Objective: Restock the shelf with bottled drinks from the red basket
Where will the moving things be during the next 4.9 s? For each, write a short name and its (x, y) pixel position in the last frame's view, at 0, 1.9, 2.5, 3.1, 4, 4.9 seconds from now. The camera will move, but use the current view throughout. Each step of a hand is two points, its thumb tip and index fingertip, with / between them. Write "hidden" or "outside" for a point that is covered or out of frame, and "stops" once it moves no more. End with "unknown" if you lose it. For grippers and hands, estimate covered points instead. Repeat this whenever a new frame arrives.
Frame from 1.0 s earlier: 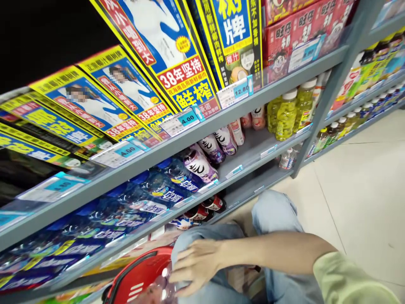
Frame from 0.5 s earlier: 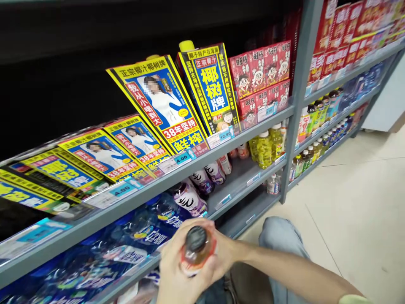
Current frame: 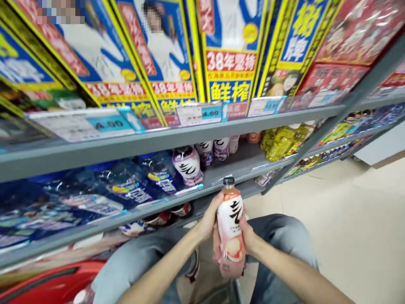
peach sparkling water bottle with orange-trimmed label: (232, 230) (216, 241) (217, 227) (215, 229) (221, 237) (220, 243)
left hand: (222, 192)/(238, 196) (210, 196)/(214, 200) (218, 189)/(221, 193) (218, 191)/(220, 197) (218, 195)/(223, 202) (219, 199)/(218, 207)

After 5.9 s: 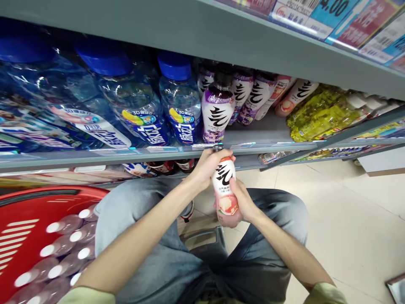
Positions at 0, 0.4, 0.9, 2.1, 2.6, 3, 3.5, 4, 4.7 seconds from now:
peach sparkling water bottle with orange-trimmed label: (225, 188) (230, 194) (227, 204) (225, 197) (223, 199) (221, 201) (226, 205) (221, 194) (227, 188)
left hand: (236, 151)/(233, 159) (235, 153)/(235, 159) (237, 158)/(231, 164) (237, 156)/(235, 164) (224, 139)/(231, 157) (224, 137)/(230, 161) (223, 136)/(230, 161) (221, 133)/(228, 163) (223, 139)/(230, 165)
right hand: (231, 176)/(218, 184) (233, 174)/(221, 200) (233, 186)/(211, 205) (230, 182)/(220, 190) (238, 183)/(219, 199) (240, 187)/(219, 207) (244, 180)/(216, 198) (217, 197)/(220, 185) (214, 196)/(221, 174)

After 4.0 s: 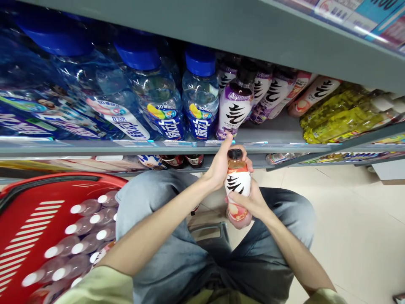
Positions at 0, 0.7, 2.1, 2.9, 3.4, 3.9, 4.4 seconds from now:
peach sparkling water bottle with orange-trimmed label: (238, 189) (238, 184) (317, 118) (306, 111) stops
left hand: (238, 130)/(242, 160) (238, 136)/(242, 162) (263, 162)/(259, 179) (266, 177)/(259, 186) (265, 179)/(258, 182) (245, 199)/(241, 195) (243, 218)/(246, 218)
right hand: (229, 192)/(230, 181) (225, 191)/(231, 171) (310, 116)/(327, 105) (292, 122)/(305, 115) (290, 117)/(307, 112) (216, 170)/(214, 173) (210, 191)/(199, 188)

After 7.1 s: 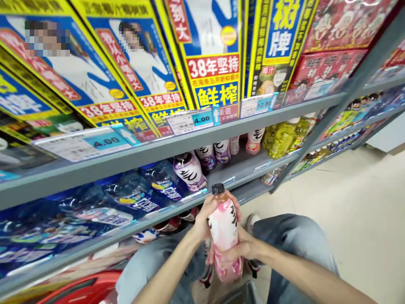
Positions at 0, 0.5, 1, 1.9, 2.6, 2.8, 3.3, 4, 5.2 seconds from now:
pink sparkling water bottle with cartoon label: (225, 235) (204, 236) (189, 238) (201, 235) (205, 233) (205, 233) (204, 232) (205, 232) (207, 235)
left hand: (219, 203)/(232, 202) (202, 192)/(214, 194) (184, 196)/(202, 197) (192, 197)/(207, 199) (196, 196)/(210, 199) (196, 196)/(209, 199) (196, 196)/(209, 198) (198, 194)/(211, 200) (206, 200)/(211, 203)
right hand: (224, 266)/(213, 260) (207, 232)/(198, 241) (199, 229)/(184, 247) (213, 214)/(194, 246) (214, 208)/(196, 240) (213, 208)/(197, 239) (211, 208)/(194, 237) (209, 212)/(197, 233) (217, 204)/(194, 230)

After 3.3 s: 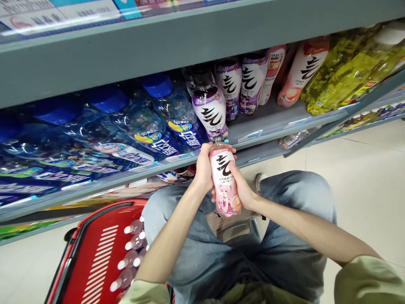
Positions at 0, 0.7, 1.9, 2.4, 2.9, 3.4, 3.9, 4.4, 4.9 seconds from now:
pink sparkling water bottle with cartoon label: (225, 178) (226, 178) (227, 181) (230, 187) (229, 192) (229, 184) (230, 187) (230, 199) (231, 193)
left hand: (214, 142)/(229, 147) (217, 140)/(230, 149) (227, 147)/(231, 152) (226, 150)/(231, 154) (221, 152)/(227, 157) (231, 149)/(230, 153) (230, 153)/(230, 156) (230, 160)/(228, 166) (232, 154)/(228, 160)

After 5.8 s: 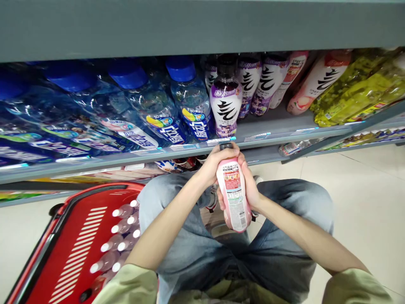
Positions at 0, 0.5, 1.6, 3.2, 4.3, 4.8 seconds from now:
left hand: (240, 152)/(235, 157) (239, 151)/(234, 156) (240, 150)/(239, 137) (239, 151)/(234, 141) stops
right hand: (243, 159)/(214, 189) (241, 159)/(217, 189) (243, 159)/(218, 191) (241, 159)/(216, 175) (239, 159)/(213, 184) (243, 159)/(217, 175)

